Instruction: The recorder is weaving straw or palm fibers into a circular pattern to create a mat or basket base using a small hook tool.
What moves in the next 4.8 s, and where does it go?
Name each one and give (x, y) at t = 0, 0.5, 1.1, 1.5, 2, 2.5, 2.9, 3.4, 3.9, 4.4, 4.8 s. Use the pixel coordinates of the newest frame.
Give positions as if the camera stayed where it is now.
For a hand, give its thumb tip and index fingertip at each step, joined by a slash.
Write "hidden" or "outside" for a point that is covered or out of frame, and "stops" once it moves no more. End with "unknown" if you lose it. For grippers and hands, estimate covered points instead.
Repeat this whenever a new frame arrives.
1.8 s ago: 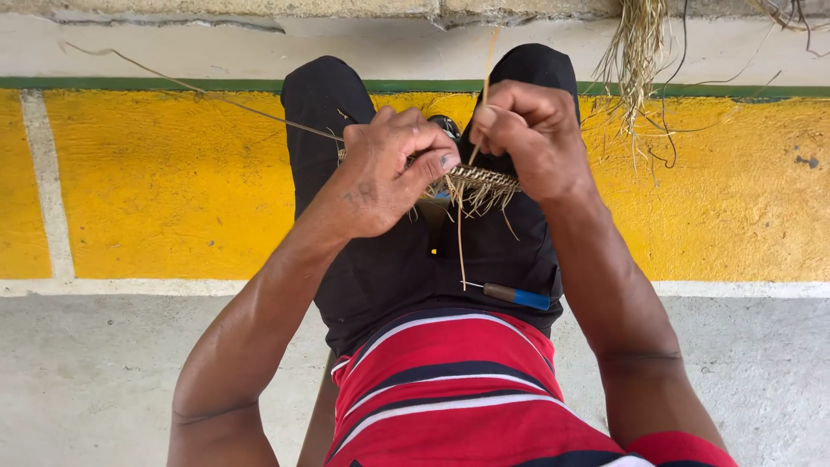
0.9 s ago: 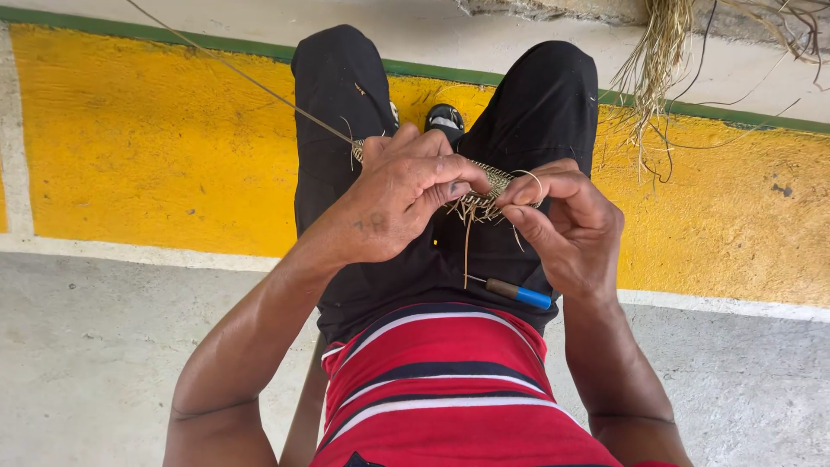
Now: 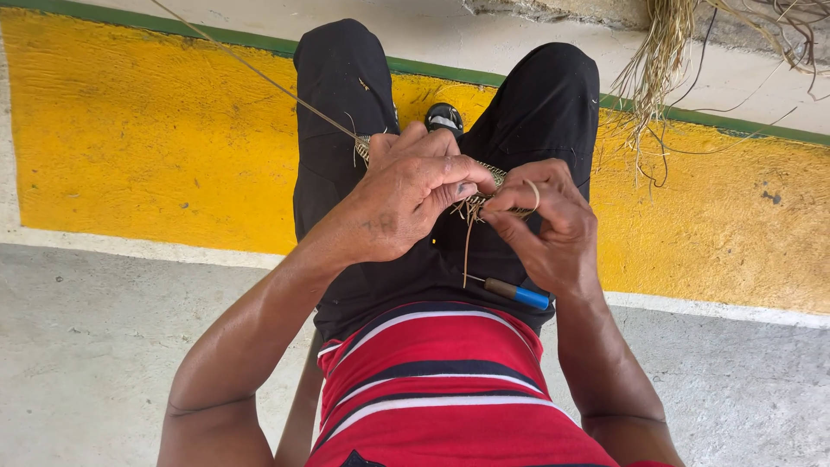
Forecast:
round woven straw mat: (451, 175) (448, 181) (436, 171) (445, 164) (456, 127) (444, 158) (446, 161) (445, 162) (445, 165) (445, 166) (447, 172)
left hand: (468, 188)/(492, 190) (473, 191)/(495, 194) (473, 168)/(486, 167) (483, 150)/(476, 148) (513, 58)/(517, 67) (484, 132)/(492, 135) (480, 141)/(491, 147) (480, 155)/(489, 157) (480, 162)/(492, 164) (478, 165)/(491, 167) (480, 174)/(498, 176)
right hand: (487, 209)/(496, 201) (520, 191)/(517, 185) (524, 31)/(521, 35) (507, 95)/(505, 127) (624, 95)/(580, 90) (518, 144)/(530, 126) (527, 149)/(542, 134) (522, 168)/(536, 153) (509, 175)/(527, 161) (490, 184)/(502, 174) (491, 172)/(481, 165)

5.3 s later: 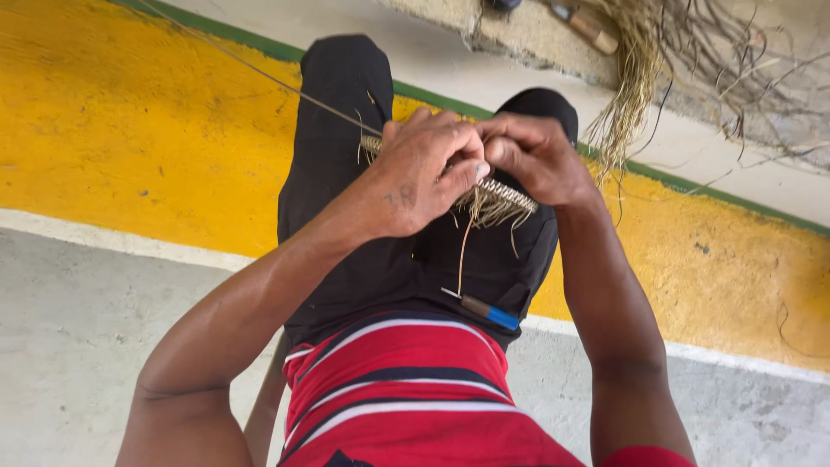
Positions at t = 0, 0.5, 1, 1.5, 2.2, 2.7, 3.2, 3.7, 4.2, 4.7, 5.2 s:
left hand: (483, 173)/(474, 165) (477, 168)/(461, 170) (470, 175)/(476, 175) (471, 182)/(478, 180) (473, 194)/(489, 191) (471, 177)/(462, 172) (472, 183)/(461, 184) (463, 190)/(476, 191) (461, 192)/(474, 194) (461, 191)/(475, 188) (467, 194)/(488, 189)
right hand: (479, 158)/(468, 146) (473, 108)/(507, 140) (504, 199)/(501, 181) (485, 199)/(496, 181) (483, 193)/(465, 183) (477, 163)/(461, 153) (470, 138)/(498, 146) (508, 213)/(492, 200) (493, 203)/(499, 190) (481, 198)/(486, 193) (483, 191)/(468, 183)

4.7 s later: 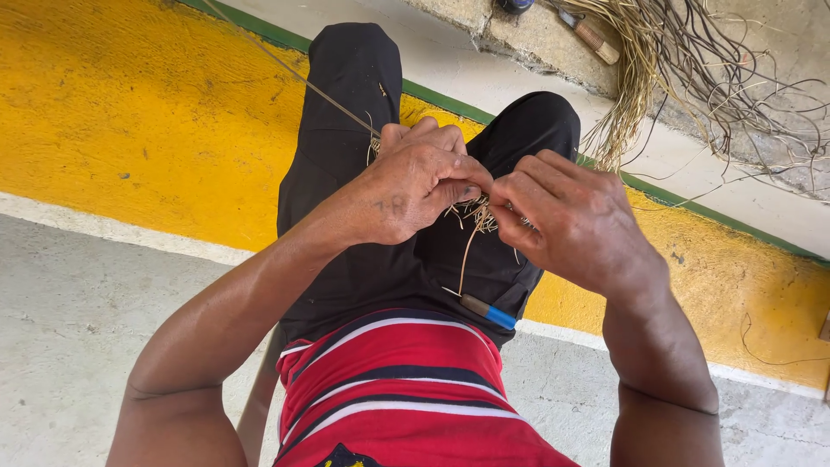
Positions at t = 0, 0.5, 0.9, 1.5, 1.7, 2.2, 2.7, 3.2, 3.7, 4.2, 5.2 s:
round woven straw mat: (454, 183) (467, 189) (488, 168) (475, 169) (481, 186) (478, 151) (452, 191) (449, 186) (452, 178) (461, 207) (468, 189)
left hand: (477, 197)/(491, 195) (484, 201)/(506, 197) (500, 121)/(481, 120) (547, 107)/(510, 116) (534, 154)/(500, 153) (561, 96)/(532, 105) (433, 264)/(433, 246) (398, 276)/(413, 264) (422, 269)/(424, 250) (491, 221)/(486, 219) (471, 217)/(503, 219)
right hand: (498, 206)/(505, 201) (497, 198)/(482, 188) (550, 108)/(542, 116) (562, 184)/(543, 172) (565, 207)/(552, 196) (582, 153)/(566, 145) (481, 269)/(485, 249) (511, 263)/(523, 244) (450, 277)/(455, 266) (514, 233)/(515, 230) (513, 250)/(516, 232)

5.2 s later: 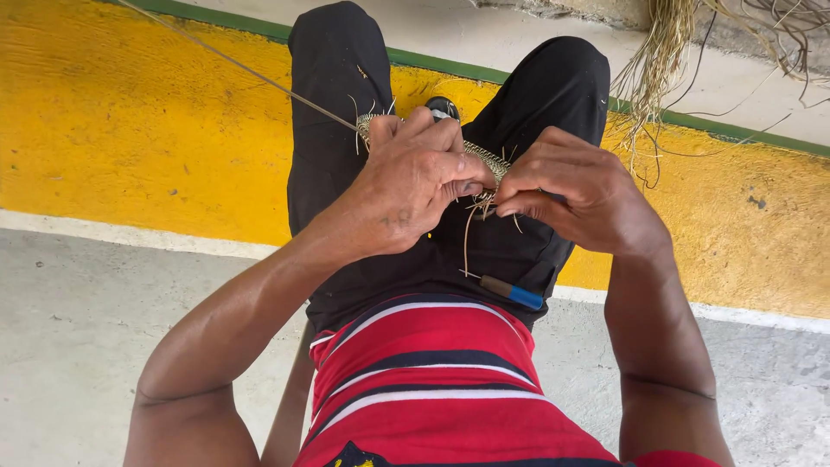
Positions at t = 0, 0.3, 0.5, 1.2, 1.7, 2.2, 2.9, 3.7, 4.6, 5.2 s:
left hand: (456, 188)/(491, 185) (467, 191)/(493, 187) (469, 192)/(492, 187) (467, 198)/(488, 181) (463, 205)/(474, 191) (468, 204)/(471, 189) (461, 223)/(459, 211) (450, 255)/(446, 237) (445, 249)/(442, 236) (437, 256)/(436, 246)
right hand: (502, 218)/(502, 198) (502, 219)/(507, 195) (499, 217)/(505, 193) (482, 211)/(499, 200) (488, 206)/(501, 204) (481, 224)/(489, 209) (470, 236)/(480, 243) (463, 255)/(468, 252) (458, 258)/(469, 247) (451, 250)/(452, 235)

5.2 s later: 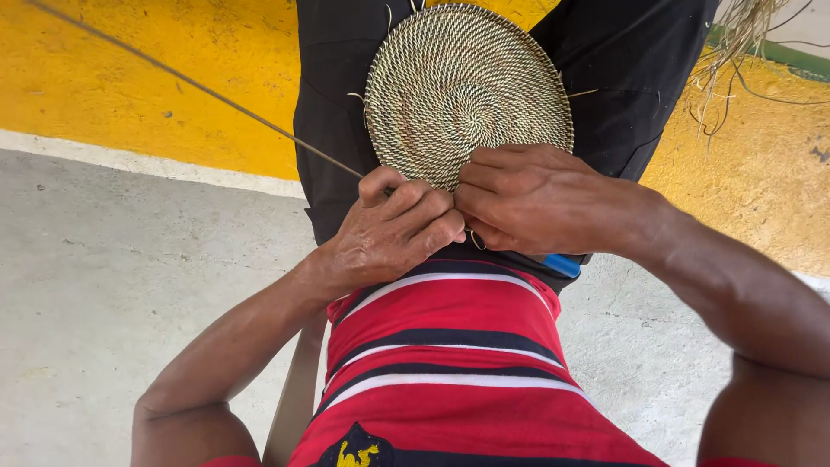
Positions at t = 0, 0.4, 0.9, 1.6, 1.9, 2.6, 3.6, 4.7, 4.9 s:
round woven straw mat: (468, 114) (461, 114) (465, 114) (458, 123) (464, 136) (495, 131) (489, 127) (486, 119) (482, 122)
awl with blue and brown handle: (550, 261) (550, 261) (550, 261) (550, 261) (550, 261) (533, 277) (521, 259) (524, 257) (511, 234)
left hand: (459, 235)/(459, 225) (452, 236)/(458, 226) (459, 231)/(456, 219) (473, 209)/(468, 184) (480, 209)/(470, 185) (494, 239)/(485, 208) (490, 227)/(495, 213) (481, 217)/(472, 186) (463, 220)/(460, 193)
right hand: (475, 226)/(478, 208) (488, 161)/(489, 157) (484, 221)/(476, 207) (488, 248)/(495, 219) (506, 248)/(517, 243) (513, 277)/(522, 239) (514, 258)/(502, 234) (511, 267)/(513, 229) (507, 253)/(505, 230)

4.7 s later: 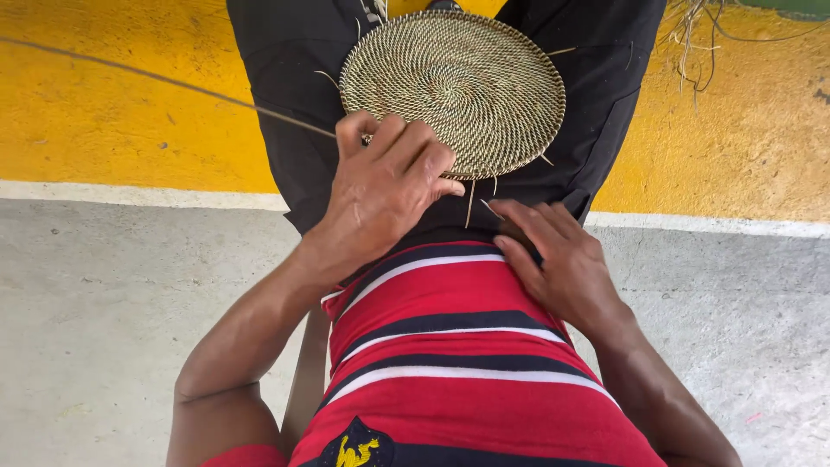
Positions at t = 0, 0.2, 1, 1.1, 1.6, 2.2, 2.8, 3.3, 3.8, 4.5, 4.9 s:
round woven straw mat: (453, 95) (450, 98) (409, 107) (409, 109) (397, 107) (394, 106) (408, 109) (404, 106) (415, 96) (437, 103) (439, 102)
awl with blue and brown handle: (514, 231) (498, 210) (493, 236) stops
left hand: (462, 193)/(448, 163) (445, 199)/(438, 173) (419, 183)/(420, 175) (423, 185)/(421, 175) (421, 171)/(444, 166) (430, 174)/(440, 159) (421, 183)/(446, 184) (421, 173)/(421, 163) (429, 178)/(425, 159) (414, 180)/(429, 162) (422, 198)/(444, 160)
right hand: (501, 241)/(498, 203) (497, 229)/(491, 205) (441, 174)/(446, 156) (450, 156)/(448, 157) (440, 215)/(430, 190) (451, 193)/(455, 188) (454, 145)/(439, 122) (450, 124)/(445, 106) (445, 152)/(449, 158) (462, 185)/(453, 164) (468, 195)/(461, 174)

